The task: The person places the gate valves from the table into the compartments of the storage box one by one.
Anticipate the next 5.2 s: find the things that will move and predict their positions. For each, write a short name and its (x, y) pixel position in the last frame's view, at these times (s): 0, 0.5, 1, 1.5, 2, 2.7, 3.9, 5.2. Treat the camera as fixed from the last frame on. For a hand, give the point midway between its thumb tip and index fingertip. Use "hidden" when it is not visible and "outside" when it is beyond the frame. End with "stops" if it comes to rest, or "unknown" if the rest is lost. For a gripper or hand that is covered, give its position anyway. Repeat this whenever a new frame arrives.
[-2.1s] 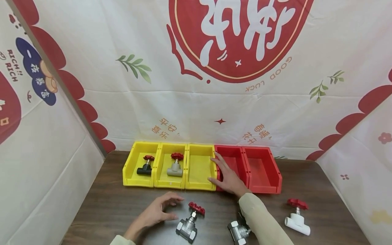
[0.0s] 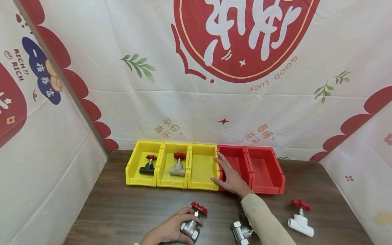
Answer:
silver gate valve with red handwheel: (193, 223) (194, 223) (195, 223) (194, 220) (196, 211) (200, 196) (205, 169) (207, 162)
left hand: (205, 233) (205, 234) (206, 233) (208, 229) (209, 219) (214, 204) (218, 176) (220, 168)

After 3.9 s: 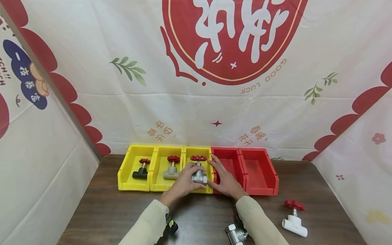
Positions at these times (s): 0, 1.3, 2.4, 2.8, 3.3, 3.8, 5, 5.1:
silver gate valve with red handwheel: (199, 172) (201, 164) (201, 170) stops
left hand: (212, 179) (214, 171) (212, 174) (211, 175) (210, 173) (197, 171) (167, 169) (166, 170)

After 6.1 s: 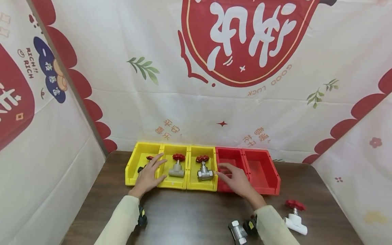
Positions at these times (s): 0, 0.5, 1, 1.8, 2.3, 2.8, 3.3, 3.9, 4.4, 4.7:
right hand: (223, 171) (244, 193) (253, 219) (253, 229) (250, 230) (245, 226) (241, 225) (238, 224) stops

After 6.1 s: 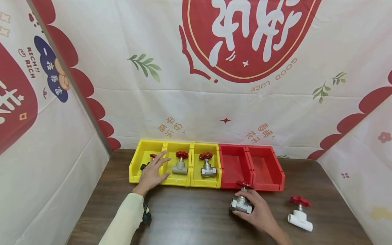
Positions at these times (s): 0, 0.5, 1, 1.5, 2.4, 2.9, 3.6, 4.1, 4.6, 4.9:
silver gate valve with red handwheel: (243, 200) (242, 188) (237, 176) (235, 168) (231, 166) stops
right hand: (241, 204) (241, 192) (236, 181) (234, 172) stops

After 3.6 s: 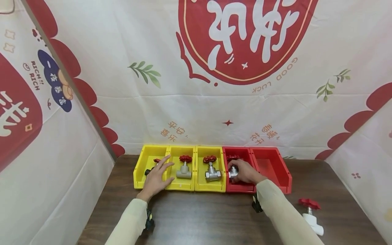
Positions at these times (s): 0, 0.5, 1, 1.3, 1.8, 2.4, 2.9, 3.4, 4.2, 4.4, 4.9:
right hand: (235, 175) (235, 175) (235, 176) (235, 175) (236, 172) (248, 186) (279, 205) (306, 214) (312, 220) (311, 220) (306, 218)

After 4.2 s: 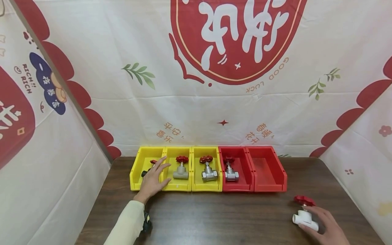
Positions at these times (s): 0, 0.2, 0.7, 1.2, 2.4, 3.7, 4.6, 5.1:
white gate valve with red handwheel: (304, 214) (305, 214) (304, 214) (303, 213) (295, 199) (274, 174) (265, 167) (263, 167)
right hand: (307, 216) (306, 216) (301, 215) (298, 216) (292, 203) (273, 180) (265, 174) (263, 174)

